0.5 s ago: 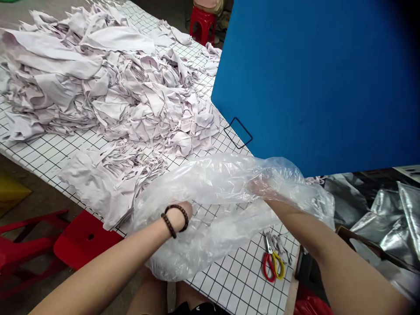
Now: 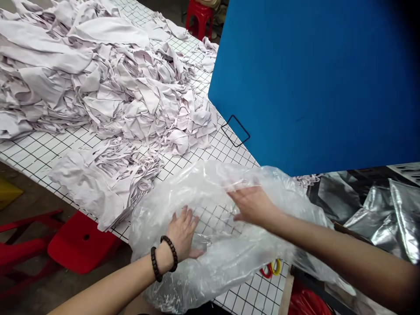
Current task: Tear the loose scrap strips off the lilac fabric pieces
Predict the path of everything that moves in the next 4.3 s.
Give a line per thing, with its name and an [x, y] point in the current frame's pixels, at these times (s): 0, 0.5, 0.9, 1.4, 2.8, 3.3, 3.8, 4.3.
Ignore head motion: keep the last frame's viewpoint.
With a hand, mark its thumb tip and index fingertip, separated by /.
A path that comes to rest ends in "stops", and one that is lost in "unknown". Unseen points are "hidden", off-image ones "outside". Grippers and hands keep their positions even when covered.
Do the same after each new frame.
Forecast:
clear plastic bag: [220, 229] [217, 229] [222, 223] [219, 209] hidden [189, 207] stops
stack of lilac fabric pieces: [105, 181] [105, 181] [105, 181] [105, 181] [105, 181] [105, 181] [119, 183] [120, 183]
left hand: [202, 253]/[198, 217] [212, 220]/[220, 206] [206, 178]/[207, 178] [218, 196]/[216, 179] unknown

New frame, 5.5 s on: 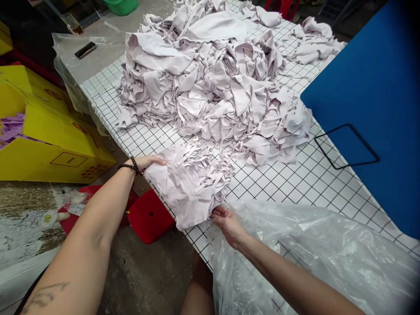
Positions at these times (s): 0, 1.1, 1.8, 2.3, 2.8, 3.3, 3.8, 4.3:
stack of lilac fabric pieces: [190, 182] [177, 182] [177, 181] [174, 177] [324, 278] [280, 277] [287, 297] [274, 277]
left hand: [166, 164]/[168, 167] [157, 164]/[158, 172] [160, 166]/[161, 169] [162, 162]/[162, 162] [404, 247]/[324, 169] [338, 280]/[315, 245] [339, 268]/[327, 251] [320, 260]/[285, 226]
right hand: [213, 221]/[210, 208] [189, 204]/[201, 198] [186, 215]/[214, 191] [195, 193]/[210, 185] outside outside/[292, 313] outside outside

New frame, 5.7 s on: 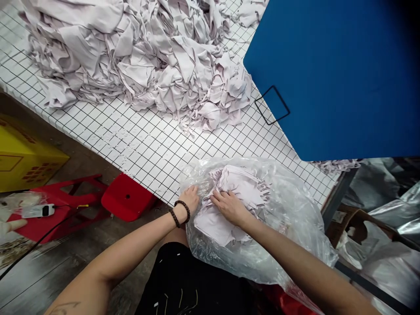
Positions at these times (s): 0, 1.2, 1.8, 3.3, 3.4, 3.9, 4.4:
clear plastic bag: [256, 223] [257, 224] [256, 224] [252, 219] [252, 218] [255, 219] [256, 214]
left hand: [197, 198]/[196, 201] [202, 195]/[195, 195] [200, 195]/[203, 189] [199, 189]/[193, 176] [200, 188]/[196, 174] [210, 164]/[205, 167] [216, 157]/[215, 146]

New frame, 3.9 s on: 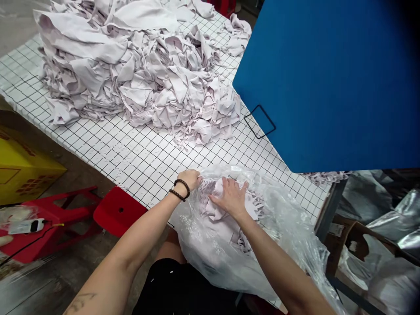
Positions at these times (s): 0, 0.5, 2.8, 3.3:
clear plastic bag: [246, 232] [243, 228] [239, 227] [230, 222]
stack of lilac fabric pieces: [228, 213] [228, 217] [218, 212] [217, 209]
left hand: [202, 177]/[197, 179] [204, 170]/[203, 160] unknown
right hand: [212, 194]/[224, 177] [222, 200]/[228, 180] [228, 213]/[239, 204] [252, 219]/[256, 205]

